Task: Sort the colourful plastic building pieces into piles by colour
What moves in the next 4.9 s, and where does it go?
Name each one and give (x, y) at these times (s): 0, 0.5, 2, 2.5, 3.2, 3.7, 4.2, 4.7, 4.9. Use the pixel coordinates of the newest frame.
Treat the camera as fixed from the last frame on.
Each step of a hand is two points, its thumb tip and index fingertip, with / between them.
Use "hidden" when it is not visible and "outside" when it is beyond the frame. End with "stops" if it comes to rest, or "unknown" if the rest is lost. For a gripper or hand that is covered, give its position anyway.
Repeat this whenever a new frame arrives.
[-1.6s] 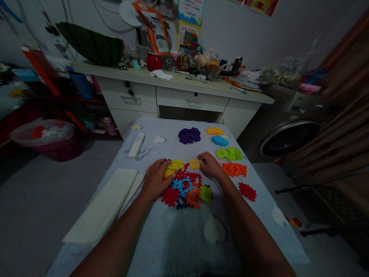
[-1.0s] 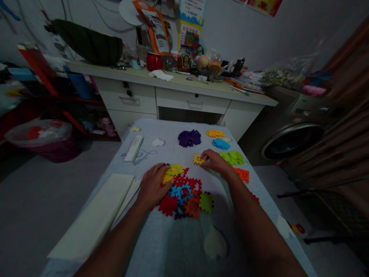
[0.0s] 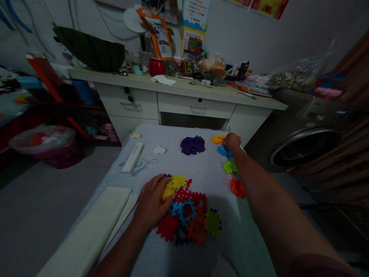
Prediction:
red frame piece: (199, 202) (199, 202) (213, 192) (257, 218) (260, 224) (260, 224) hidden hidden hidden
lime green square piece: (213, 223) (213, 223) (213, 223) (213, 223) (213, 223) (214, 220) (222, 208) (224, 206) (238, 181)
right hand: (226, 139)/(227, 138) (223, 142)/(223, 140) (215, 189)/(211, 185) (260, 213)/(258, 212) (226, 239)/(222, 218) (220, 234)/(216, 218) (228, 214)/(226, 201) (235, 210)/(230, 198) (247, 186)/(242, 178)

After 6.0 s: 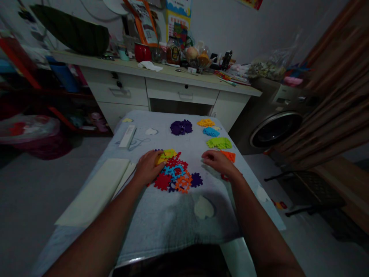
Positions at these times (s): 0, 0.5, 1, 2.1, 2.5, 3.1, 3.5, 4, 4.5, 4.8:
purple square piece: (196, 180) (197, 182) (198, 170) (187, 134) (189, 128) hidden hidden hidden hidden hidden
red frame piece: hidden hidden hidden (181, 165) (181, 165) (181, 165) (181, 164) (185, 161) (187, 155) (198, 157)
right hand: (205, 160)/(203, 158) (200, 182)/(197, 175) (204, 168)/(201, 166) (190, 134)/(194, 133) (192, 129)/(195, 128) (191, 138)/(192, 134) (184, 165)/(181, 160) (186, 164)/(186, 161) (191, 156)/(189, 155) (203, 158)/(197, 153)

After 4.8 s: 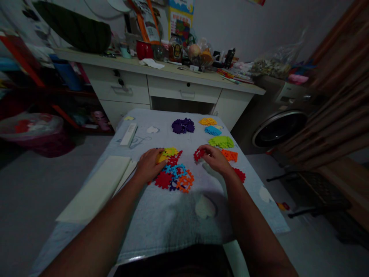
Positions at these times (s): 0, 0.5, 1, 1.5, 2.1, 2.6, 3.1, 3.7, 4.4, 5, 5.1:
red frame piece: (199, 155) (225, 171) (224, 173) hidden hidden hidden hidden hidden hidden hidden hidden
blue square frame piece: (179, 172) (179, 172) (179, 172) (179, 171) (191, 158) (217, 129) (218, 131) hidden hidden hidden hidden
red frame piece: hidden hidden hidden hidden (174, 160) (174, 160) (174, 160) (174, 160) (176, 160) (203, 159) (217, 158)
right hand: (204, 157)/(198, 152) (229, 170)/(228, 167) (226, 170)/(225, 168) (182, 176)/(179, 165) (194, 162)/(192, 156) (218, 129)/(220, 128) (219, 130)/(223, 130) (207, 140)/(205, 137) (184, 159)/(180, 153) (208, 161)/(206, 155) (220, 162)/(218, 155)

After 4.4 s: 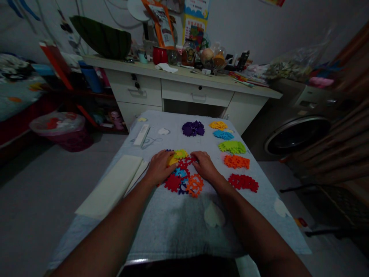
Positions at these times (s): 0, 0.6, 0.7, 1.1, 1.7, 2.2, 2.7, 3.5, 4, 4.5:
red frame piece: (185, 163) (214, 164) (228, 164) (257, 181) (253, 182) hidden hidden hidden hidden hidden
orange frame piece: (194, 185) (194, 185) (194, 185) (194, 185) (194, 185) (195, 185) (200, 175) (235, 160) (242, 162) hidden
right hand: (194, 163)/(190, 156) (219, 167)/(216, 160) (231, 168)/(229, 161) (257, 183)/(256, 179) (248, 180)/(247, 174) (193, 200)/(192, 174) (202, 184)/(199, 170) (237, 162)/(236, 157) (246, 162)/(246, 161) (209, 171)/(207, 165)

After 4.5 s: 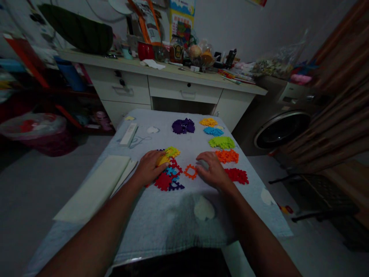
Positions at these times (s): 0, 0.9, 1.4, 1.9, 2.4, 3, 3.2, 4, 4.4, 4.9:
orange square frame piece: (191, 172) (195, 165) (196, 166) (218, 154) (224, 156) hidden hidden hidden hidden hidden
red square frame piece: (175, 167) (175, 167) (175, 167) (175, 167) (175, 167) (186, 172) (187, 171) (196, 170) (212, 169) (245, 177)
yellow solid square piece: (164, 161) (165, 161) (165, 161) (167, 161) (168, 160) (171, 160) stops
left hand: (168, 163)/(167, 154) (170, 170)/(168, 155) (164, 189)/(165, 155) (166, 186)/(167, 157) (172, 180)/(169, 157) (172, 172)/(170, 156) (171, 169)/(170, 156) (167, 163)/(166, 155) stops
right hand: (198, 166)/(197, 161) (199, 163)/(195, 167) (197, 172)/(195, 160) (217, 158)/(218, 150) (225, 158)/(227, 151) (191, 176)/(185, 166) (191, 173)/(187, 170) (194, 175)/(194, 163) (211, 174)/(208, 162) (243, 181)/(236, 167)

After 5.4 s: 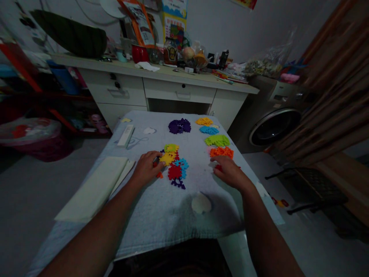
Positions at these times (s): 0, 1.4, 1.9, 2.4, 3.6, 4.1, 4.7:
blue square piece: (182, 164) (193, 156) (212, 128) (214, 129) hidden hidden hidden
small yellow piece: (174, 148) (174, 148) (174, 148) (174, 148) (174, 149) (175, 149) (181, 144)
right hand: (216, 170)/(210, 162) (197, 161)/(193, 153) (215, 130)/(214, 127) (217, 130)/(215, 128) (177, 153)/(174, 147) (181, 152)/(174, 145) (186, 147)/(181, 139)

